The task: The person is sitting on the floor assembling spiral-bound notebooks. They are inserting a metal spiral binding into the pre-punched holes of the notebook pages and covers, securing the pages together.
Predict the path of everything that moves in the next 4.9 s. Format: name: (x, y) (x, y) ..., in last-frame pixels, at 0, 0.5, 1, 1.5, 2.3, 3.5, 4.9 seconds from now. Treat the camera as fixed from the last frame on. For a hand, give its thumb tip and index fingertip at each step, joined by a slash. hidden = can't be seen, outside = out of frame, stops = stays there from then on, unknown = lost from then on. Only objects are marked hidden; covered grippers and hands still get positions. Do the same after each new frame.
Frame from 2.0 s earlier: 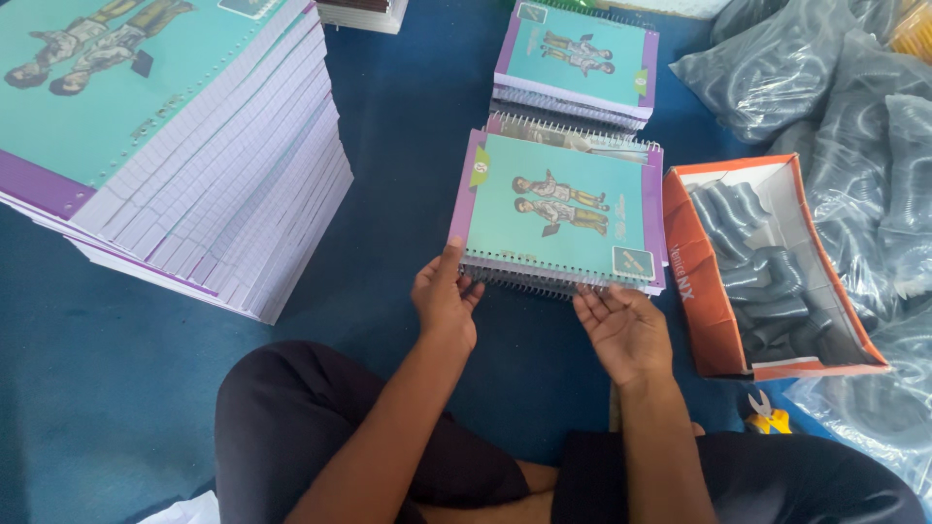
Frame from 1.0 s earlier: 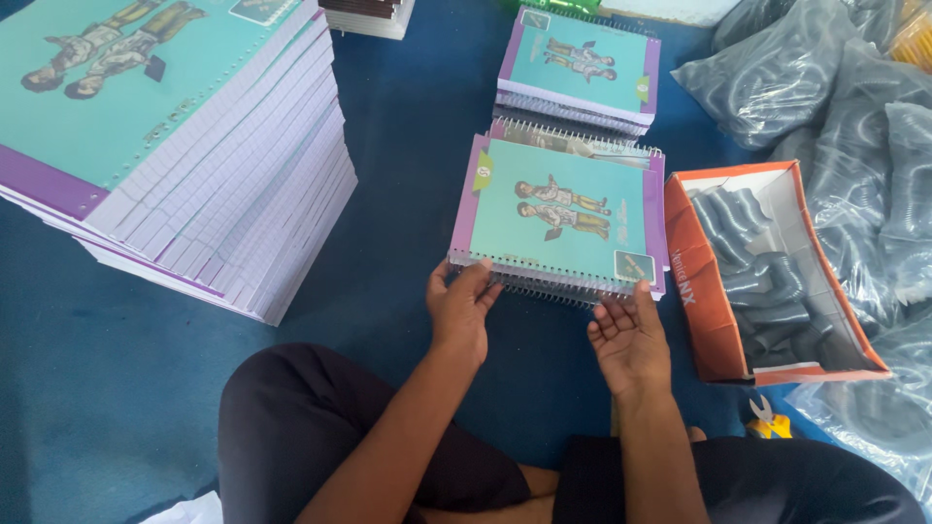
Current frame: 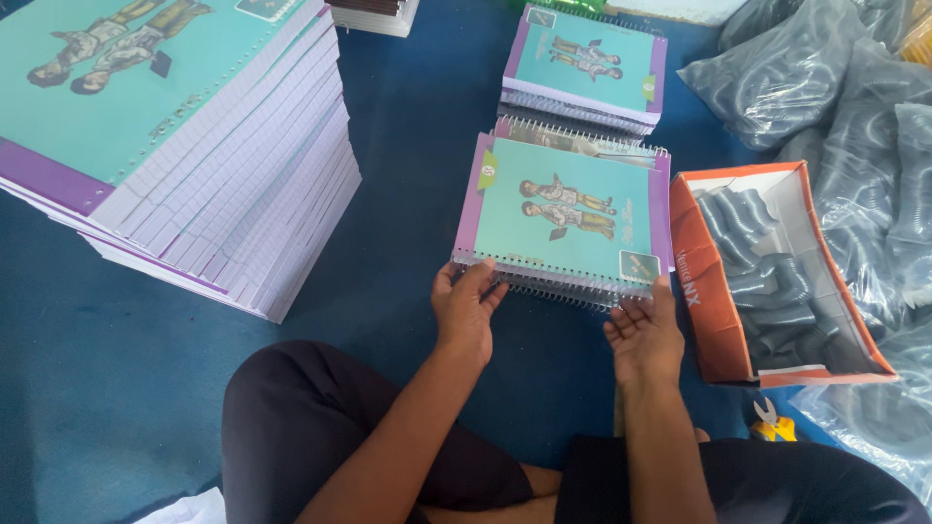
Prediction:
left hand: (488, 263)/(469, 255) (488, 262)/(471, 257) (488, 261)/(474, 258) (488, 261)/(475, 259) (623, 278)/(625, 281) (619, 274)/(628, 290) (639, 286)/(631, 285)
right hand: (665, 283)/(639, 301) (657, 275)/(632, 294) (661, 292)/(635, 292) (660, 283)/(636, 294) (656, 292)/(634, 294) (656, 288)/(638, 299) (657, 277)/(655, 285)

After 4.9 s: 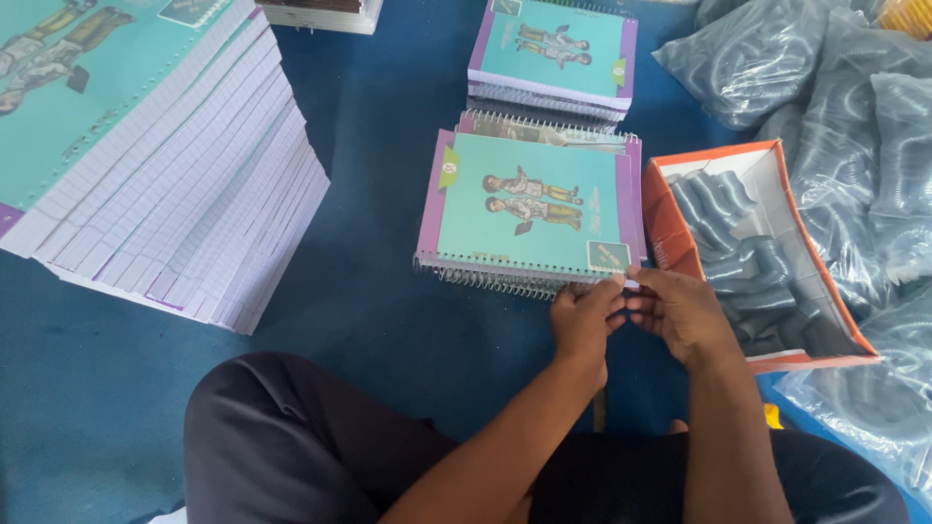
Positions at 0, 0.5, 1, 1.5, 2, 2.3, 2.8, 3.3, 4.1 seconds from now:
left hand: (616, 281)/(609, 279) (622, 287)/(602, 278) (625, 272)/(597, 274) (625, 273)/(608, 276) (644, 343)/(621, 361) (622, 170)/(612, 175) (590, 173)/(591, 141) (606, 184)/(590, 152) (641, 168)/(624, 126)
right hand: (636, 270)/(635, 278) (636, 269)/(627, 282) (638, 275)/(630, 280) (638, 274)/(627, 280) (656, 281)/(633, 307) (643, 302)/(633, 302) (629, 301)/(627, 288) (626, 300)/(625, 293) (633, 290)/(616, 291)

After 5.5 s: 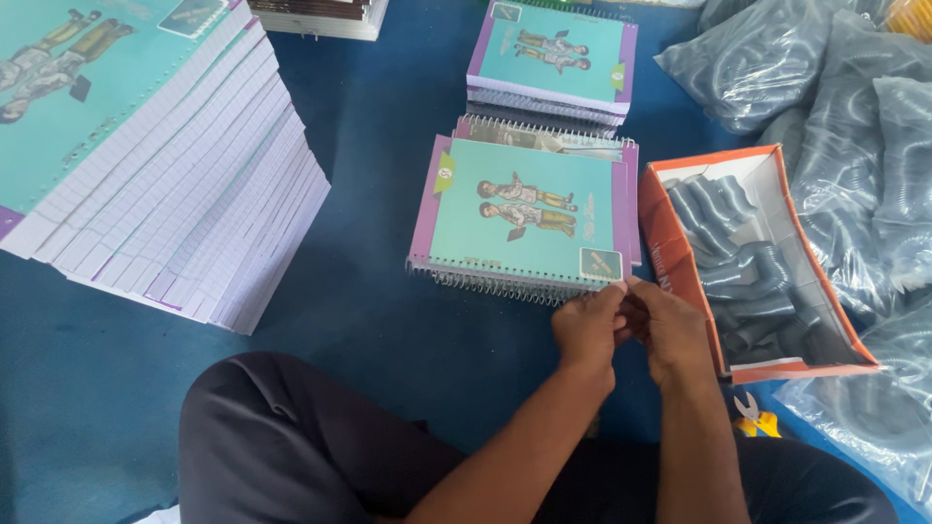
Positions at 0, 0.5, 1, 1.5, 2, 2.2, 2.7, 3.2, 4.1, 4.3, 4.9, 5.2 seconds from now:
left hand: (619, 289)/(617, 296) (619, 282)/(621, 297) (457, 274)/(458, 269) (437, 250)/(436, 265) (455, 267)/(448, 270) (458, 256)/(452, 269) (465, 268)/(463, 264) (446, 259)/(452, 262) (444, 261)/(441, 264) (447, 248)/(448, 266) (441, 252)/(447, 265) (455, 268)/(459, 266)
right hand: (639, 283)/(626, 285) (635, 286)/(621, 294) (638, 291)/(607, 292) (594, 303)/(598, 285) (608, 277)/(590, 298) (604, 290)/(593, 282) (604, 276)/(591, 298) (599, 284)/(585, 290) (636, 281)/(595, 294) (628, 288)/(606, 283) (617, 289)/(601, 282) (604, 283)/(590, 294)

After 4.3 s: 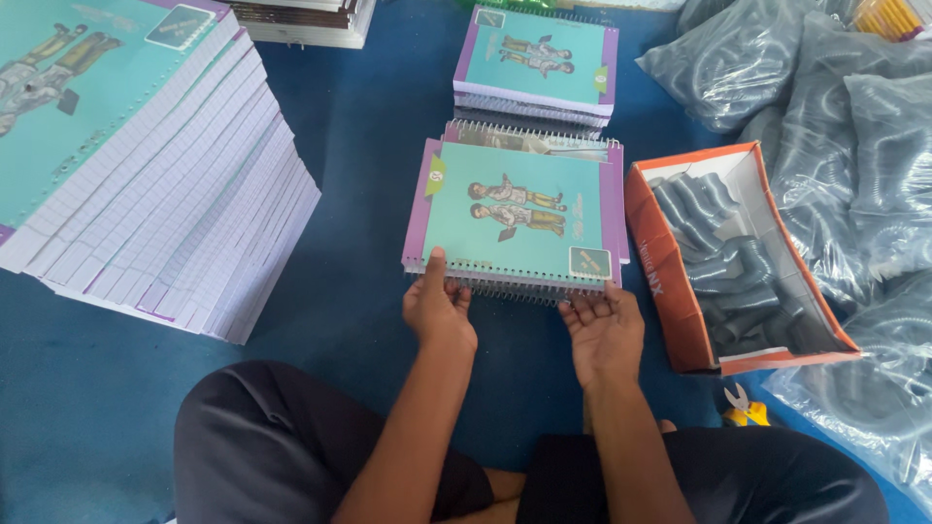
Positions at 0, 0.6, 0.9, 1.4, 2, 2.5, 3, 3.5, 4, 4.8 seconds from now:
left hand: (437, 247)/(439, 265) (432, 251)/(438, 264) (445, 266)/(450, 264) (461, 261)/(470, 266) (503, 263)/(521, 286) (576, 288)/(566, 286) (611, 291)/(590, 317) (620, 296)/(619, 292) (621, 297)/(615, 288) (601, 330)/(624, 303)
right hand: (615, 280)/(594, 276) (605, 282)/(589, 275) (592, 276)/(579, 287) (603, 280)/(590, 289) (630, 312)/(622, 298) (613, 306)/(609, 296) (626, 300)/(614, 294) stops

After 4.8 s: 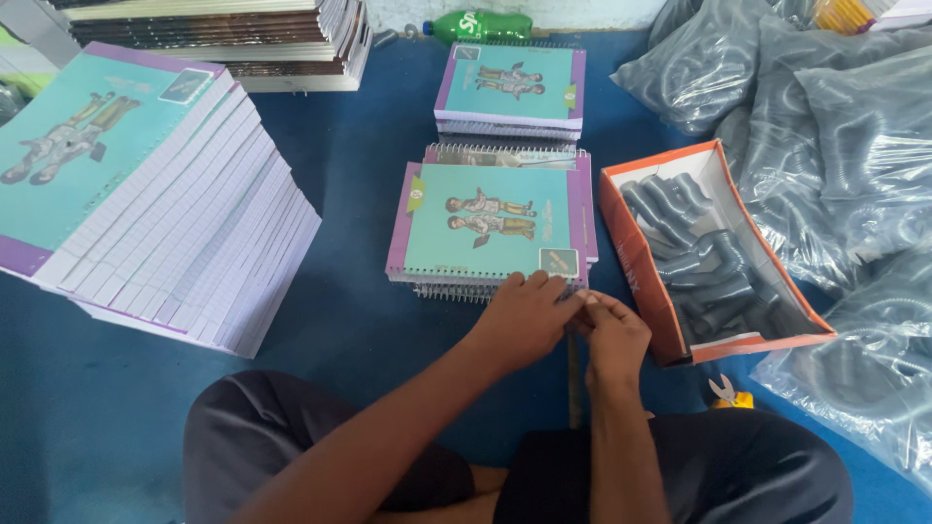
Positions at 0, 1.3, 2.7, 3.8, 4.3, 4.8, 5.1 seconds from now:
teal and purple notebook: (488, 223) (485, 222) (479, 226) (463, 243) (427, 229) (420, 335) (419, 334)
metal spiral coil: (485, 277) (482, 276) (479, 282) (424, 284) (383, 212) (416, 308) (417, 311)
left hand: (561, 320)/(579, 294) (558, 307)/(579, 282) (465, 308)/(464, 303) (421, 252)/(415, 241) (412, 195)/(399, 171) (438, 317)/(454, 281) (443, 325)/(436, 307)
right hand: (589, 296)/(581, 293) (592, 293)/(576, 294) (592, 290)/(587, 290) (513, 329)/(513, 326) (554, 305)/(541, 334) (549, 320)/(550, 279) (518, 317)/(516, 290)

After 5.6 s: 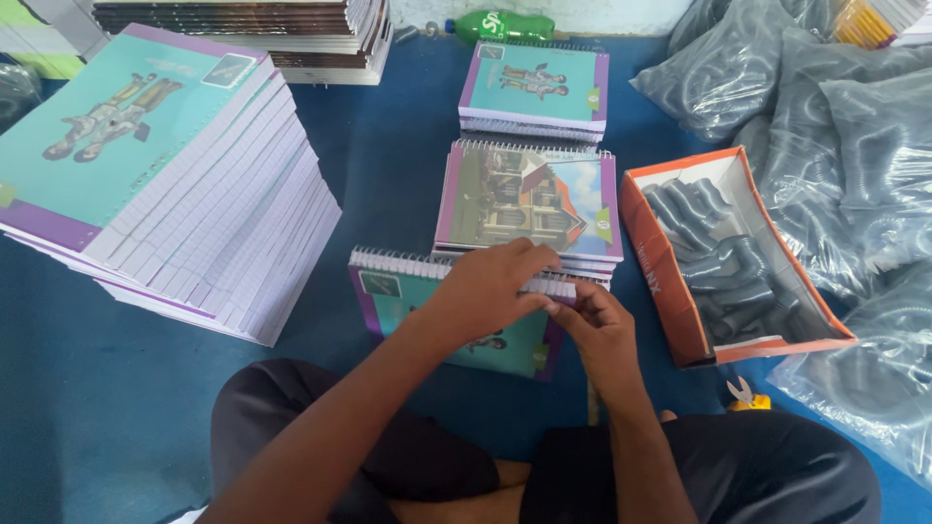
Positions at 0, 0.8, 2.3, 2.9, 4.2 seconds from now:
teal and purple notebook: (459, 316) (465, 317) (474, 311) stops
metal spiral coil: (460, 274) (465, 273) (476, 261) (470, 259) (484, 248)
left hand: (551, 305)/(551, 266) (561, 284)/(558, 275) (572, 292)/(566, 286) (540, 322)/(567, 286) (566, 297)/(564, 279)
right hand: (554, 308)/(556, 284) (576, 302)/(564, 288) (583, 293)/(573, 287) (588, 295)/(575, 281) (584, 285)/(572, 279)

